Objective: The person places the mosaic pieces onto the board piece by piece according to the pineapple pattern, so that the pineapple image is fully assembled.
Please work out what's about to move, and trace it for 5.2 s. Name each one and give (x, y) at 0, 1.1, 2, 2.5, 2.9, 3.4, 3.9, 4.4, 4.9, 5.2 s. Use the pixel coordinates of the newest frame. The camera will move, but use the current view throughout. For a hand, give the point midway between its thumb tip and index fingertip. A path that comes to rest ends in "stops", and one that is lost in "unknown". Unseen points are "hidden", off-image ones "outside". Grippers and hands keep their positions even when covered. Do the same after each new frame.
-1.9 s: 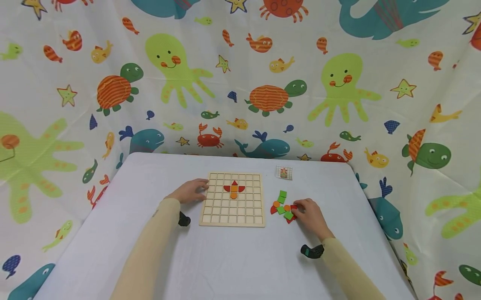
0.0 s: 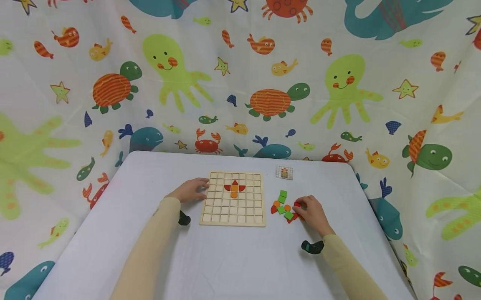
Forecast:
red quarter-circle mosaic piece: (298, 204) (251, 198) (242, 199) (241, 199) (243, 199) (248, 196) (247, 197) (247, 197) (248, 199) (249, 194)
right hand: (291, 206) (243, 202) (233, 203) (234, 203) (234, 203) (238, 198) stops

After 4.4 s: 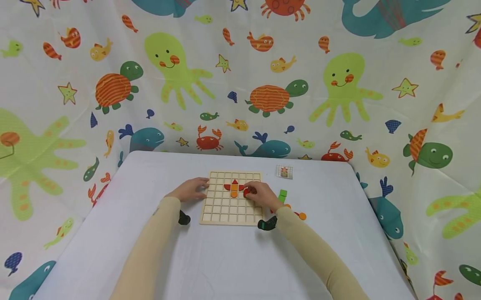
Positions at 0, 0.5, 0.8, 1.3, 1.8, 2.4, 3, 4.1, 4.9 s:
right hand: (239, 192) (240, 193) (241, 191) (239, 195) (235, 195) (237, 196) (236, 196) (235, 196) (281, 189)

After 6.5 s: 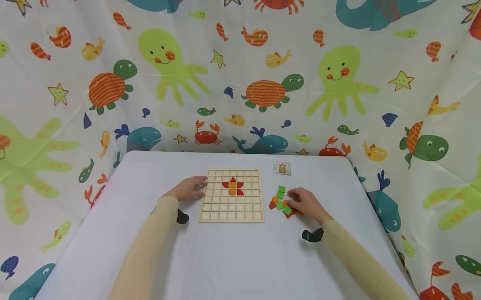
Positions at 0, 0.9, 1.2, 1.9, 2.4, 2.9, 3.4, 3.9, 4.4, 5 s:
red quarter-circle mosaic piece: (294, 211) (294, 211) (293, 211) (295, 204) (295, 201) (297, 200) (293, 201) (294, 200) (258, 185) (225, 191)
right hand: (283, 198) (285, 198) (287, 204) (289, 207) (290, 202) (289, 202) (289, 202) (289, 202) (253, 188) (219, 193)

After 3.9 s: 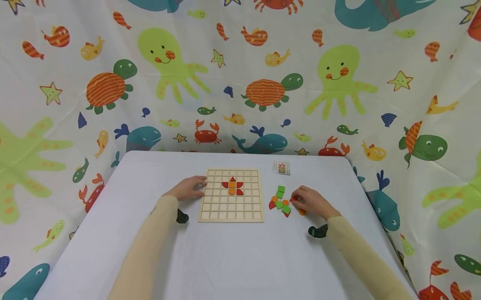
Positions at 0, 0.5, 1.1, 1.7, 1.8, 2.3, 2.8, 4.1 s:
red quarter-circle mosaic piece: (294, 200) (258, 185) (225, 191) (225, 191) (225, 190) (224, 190) (223, 185) (223, 185)
right hand: (289, 202) (253, 188) (219, 193) (218, 194) (218, 195) (218, 193) (247, 176) (287, 204)

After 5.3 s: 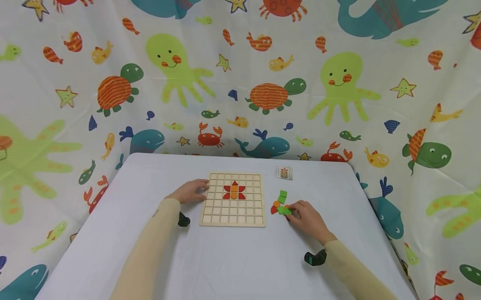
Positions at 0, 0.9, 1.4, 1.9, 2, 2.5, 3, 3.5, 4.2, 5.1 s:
green square mosaic piece: (287, 212) (270, 208) (247, 204) (234, 202) stops
right hand: (285, 214) (265, 210) (243, 205) (230, 204) (230, 204) (229, 204) (230, 203) (261, 199) (296, 206) (300, 215)

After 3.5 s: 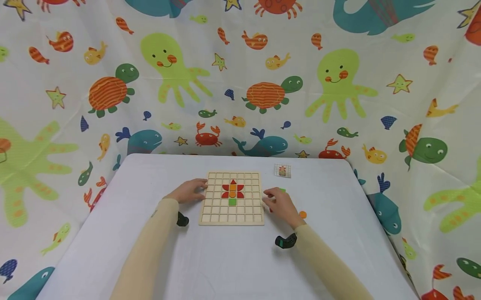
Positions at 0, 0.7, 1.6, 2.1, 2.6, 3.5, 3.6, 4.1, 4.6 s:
right hand: (259, 197) (295, 204) (299, 212) (297, 214) (292, 206) (287, 206) stops

